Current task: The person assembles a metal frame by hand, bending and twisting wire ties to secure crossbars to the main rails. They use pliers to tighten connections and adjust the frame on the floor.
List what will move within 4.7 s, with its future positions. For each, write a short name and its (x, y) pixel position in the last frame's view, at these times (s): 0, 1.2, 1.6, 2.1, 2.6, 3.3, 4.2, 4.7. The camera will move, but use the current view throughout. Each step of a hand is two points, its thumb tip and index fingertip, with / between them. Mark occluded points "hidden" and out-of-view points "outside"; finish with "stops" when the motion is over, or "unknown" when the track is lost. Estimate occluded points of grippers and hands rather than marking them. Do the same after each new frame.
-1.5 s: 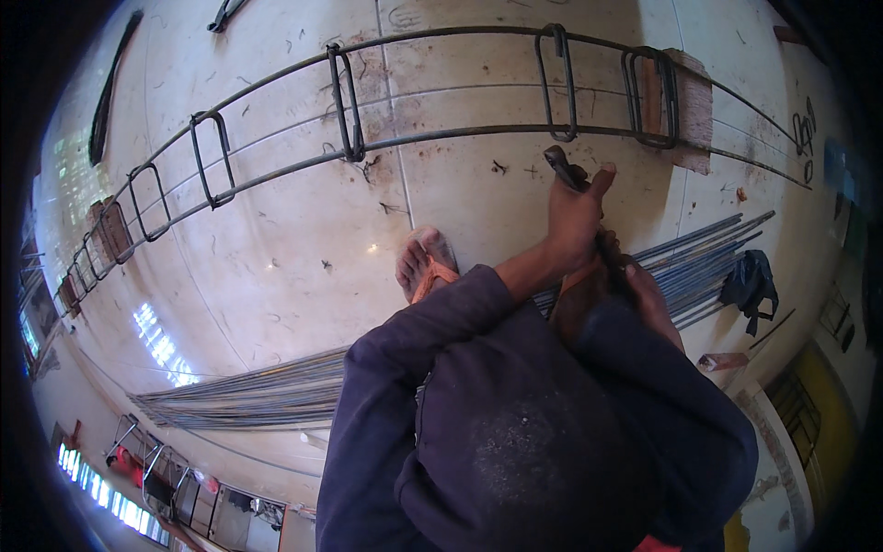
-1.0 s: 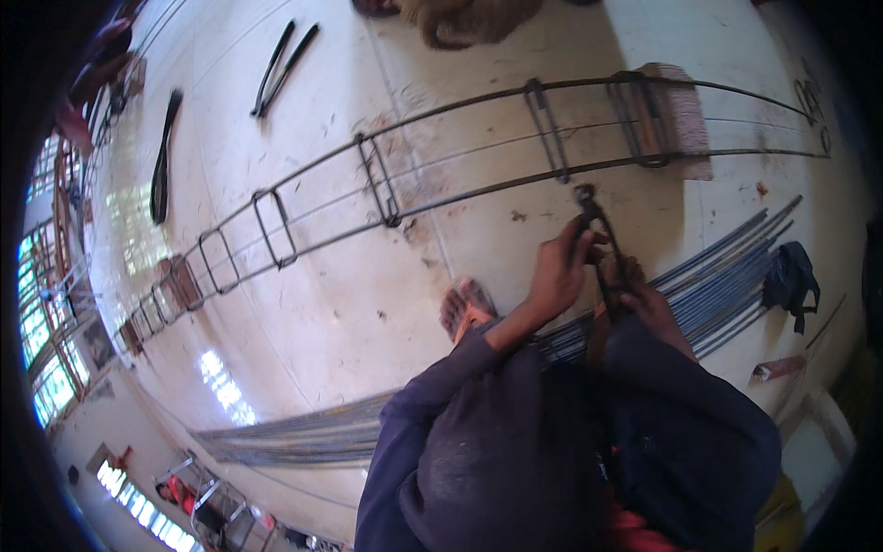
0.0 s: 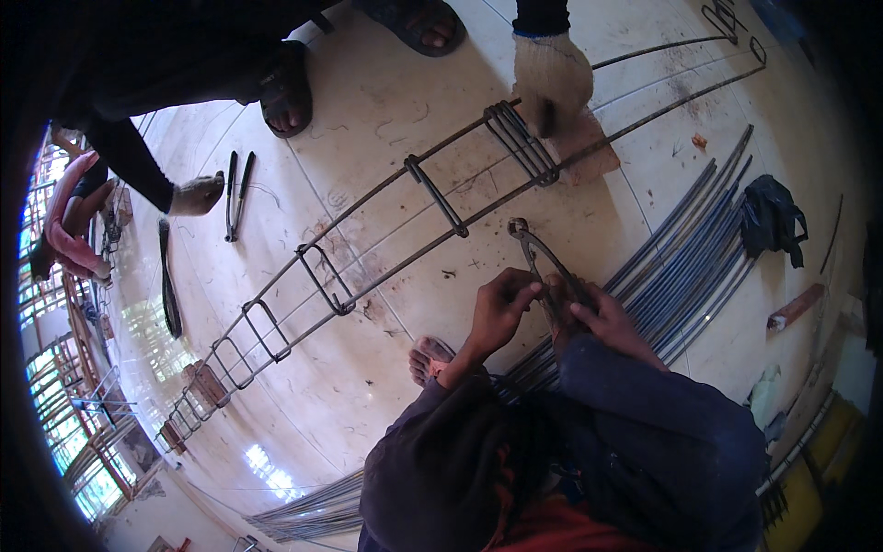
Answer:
thin twisted tie wire: hidden hidden (153, 430) (161, 426) (176, 442) (230, 429) (509, 341) (494, 355)
left hand: (535, 285)/(534, 282) (147, 396)/(147, 365) (156, 441)/(151, 416) (168, 442)/(167, 421) (188, 461)/(186, 438) (243, 448)/(259, 437) (504, 369)/(499, 353) (490, 376)/(490, 357)
right hand: (574, 305)/(572, 284) (547, 232)/(552, 216) (543, 237)/(543, 226) (529, 255)/(531, 243) (506, 291)/(510, 281) (494, 320)/(496, 308) (529, 307)/(526, 296) (511, 307)/(510, 296)

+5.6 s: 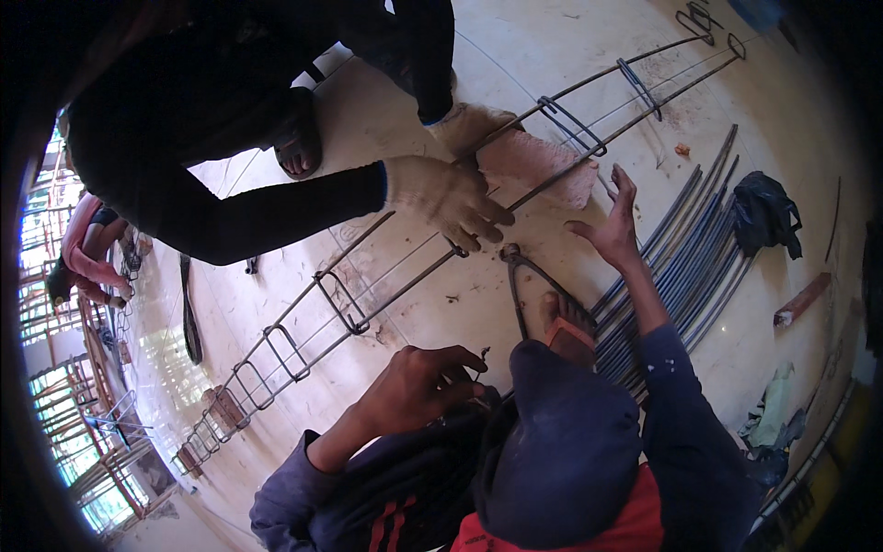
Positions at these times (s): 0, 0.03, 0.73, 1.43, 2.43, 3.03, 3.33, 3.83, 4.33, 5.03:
thin twisted tie wire: (479, 370) (480, 369) (487, 346) (487, 346) (486, 347) (489, 345) (496, 345) (466, 321) hidden hidden
left hand: (476, 390)/(476, 370) (477, 389)/(476, 369) (483, 364)/(483, 346) (486, 363)/(484, 346) (485, 363)/(483, 346) (487, 363)/(486, 348) (497, 360)/(494, 344) (478, 330)/(471, 320) (506, 414)/(503, 320) (628, 446)/(647, 325)
right hand: (565, 224)/(611, 168) (565, 223)/(610, 166) (557, 217)/(594, 176) (593, 166)/(605, 141) (590, 163)/(592, 148) (586, 178)/(591, 163) (540, 249)/(541, 231) (473, 357)/(457, 349) (506, 289)/(490, 287) (549, 271)/(534, 266)

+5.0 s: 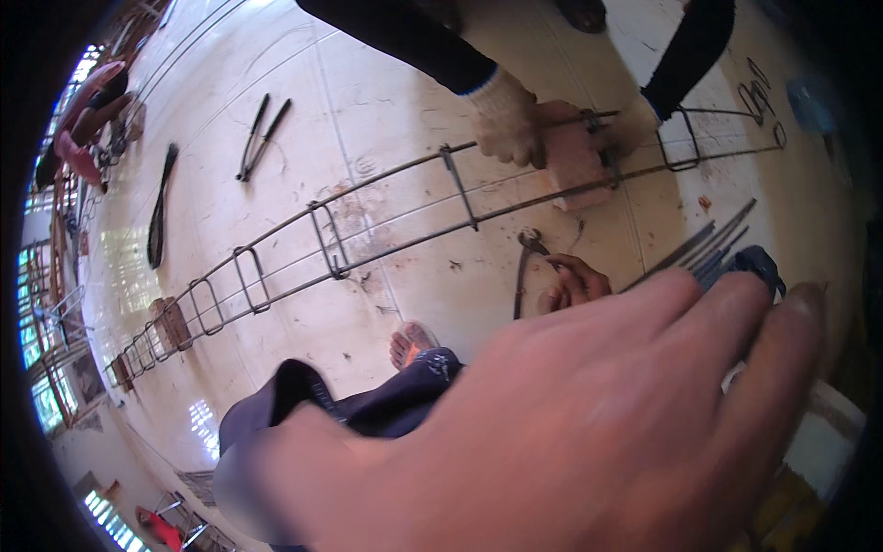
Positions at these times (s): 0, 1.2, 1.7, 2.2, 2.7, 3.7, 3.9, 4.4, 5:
thin twisted tie wire: hidden (598, 255) (597, 236) (592, 245) (581, 233) (547, 198) (555, 194) (556, 200) (558, 204)
long rebar frame with stirrups: (328, 240) (328, 240) (328, 240) (326, 238) (326, 242) (303, 260) (294, 264) (283, 271) (283, 273)
left hand: (718, 443)/(757, 343) (416, 251)/(416, 181) (418, 250)/(421, 220) (444, 242)/(410, 251) (402, 179)/(382, 173) (384, 170)/(345, 194) (376, 165)/(335, 191) (367, 165)/(323, 192) (366, 168)/(324, 195)
right hand: (565, 271)/(550, 262) (591, 273)/(581, 270) (589, 262)/(581, 257) (582, 268)/(575, 263) (513, 232)/(504, 222) (525, 242)/(513, 239) (532, 245)/(519, 243) (529, 253)/(517, 255) (529, 256)/(516, 258)

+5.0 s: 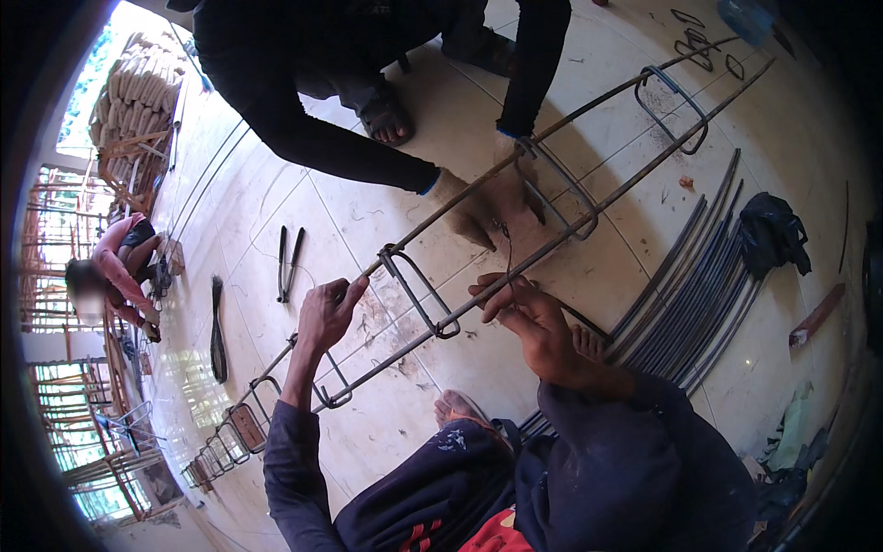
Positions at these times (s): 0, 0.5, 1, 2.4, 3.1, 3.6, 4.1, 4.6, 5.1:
thin twisted tie wire: (509, 261) (510, 266) (514, 271) (490, 294) hidden hidden hidden (477, 306) (477, 300)
long rebar frame with stirrups: (320, 371) (322, 371) (335, 369) (355, 346) (353, 339) stops
left hand: (364, 279)/(342, 306) (368, 280)/(347, 306) (384, 286)/(364, 309) (396, 288)/(380, 272) (479, 255)/(484, 249) (505, 228)/(501, 214) (465, 263)/(460, 225) (457, 284)/(454, 266) (461, 279)/(458, 265)
right hand: (500, 313)/(486, 319) (501, 310)/(488, 317) (504, 313)/(494, 317) (501, 309)/(487, 320) (513, 300)/(504, 298) (515, 265)/(509, 270) (509, 283)/(499, 279) (487, 322)/(480, 316) (491, 315)/(483, 311)

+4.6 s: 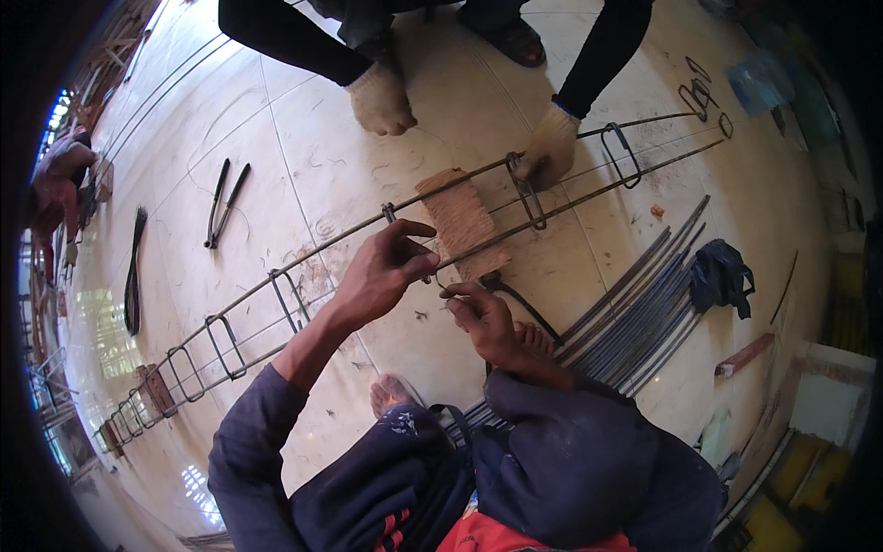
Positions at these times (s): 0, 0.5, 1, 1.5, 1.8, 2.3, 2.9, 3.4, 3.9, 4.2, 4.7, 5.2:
thin twisted tie wire: (440, 284) (441, 278) (482, 266) hidden hidden hidden hidden hidden (499, 282) (534, 275) (525, 230) (521, 237)
left hand: (434, 258)/(429, 237) (438, 253)/(431, 236) (482, 239)/(475, 225) (559, 247)/(548, 229) (521, 227)/(510, 231) (461, 252)/(460, 255) (474, 246)/(466, 245) (467, 245)/(458, 239) (490, 274)/(488, 271) (466, 257)/(464, 245) (506, 232)/(499, 225) (529, 221)/(517, 228)
right hand: (449, 303)/(441, 296) (454, 297)/(444, 290) (488, 288)/(474, 288) (541, 270)/(535, 258) (517, 249)/(506, 245) (474, 267)/(460, 258) (480, 259)/(465, 254) (476, 268)/(462, 257) (524, 297)/(510, 289) (554, 290)/(546, 286) (530, 241)/(522, 241) (530, 245)/(521, 243)

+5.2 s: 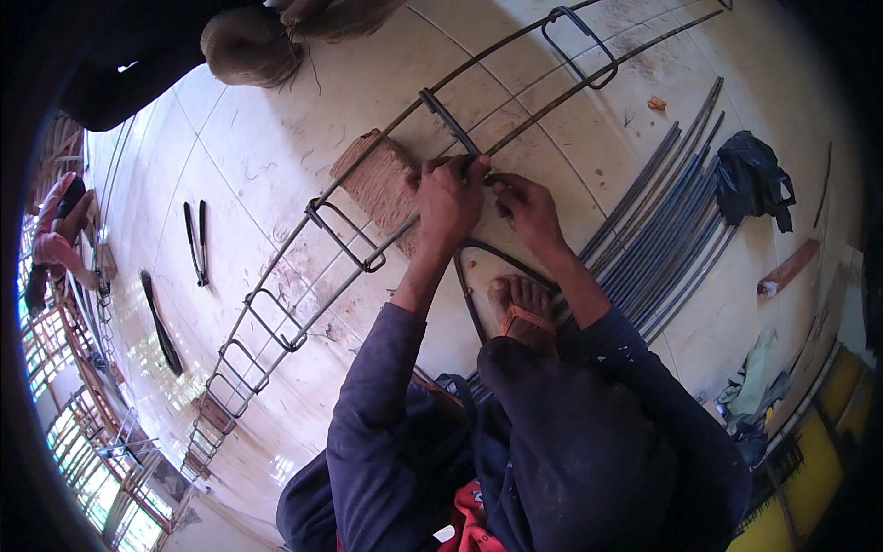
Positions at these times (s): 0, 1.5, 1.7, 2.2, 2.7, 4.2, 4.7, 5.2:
thin twisted tie wire: (483, 179) (476, 133) (478, 131) (481, 127) (508, 142) hidden hidden (497, 148)
left hand: (483, 161)/(476, 170) (485, 157)/(477, 161) (489, 156)/(476, 158) (492, 160)/(476, 158) (494, 159)/(480, 157) (417, 325)/(411, 327) (504, 148)/(496, 137) (499, 162)/(490, 154)
right hand: (495, 187)/(486, 185) (501, 138)/(496, 134) (499, 125)/(487, 123) (506, 140)/(487, 120) (525, 161)/(514, 133) (575, 110)/(571, 99) (531, 141)/(519, 129) (497, 144)/(500, 132)

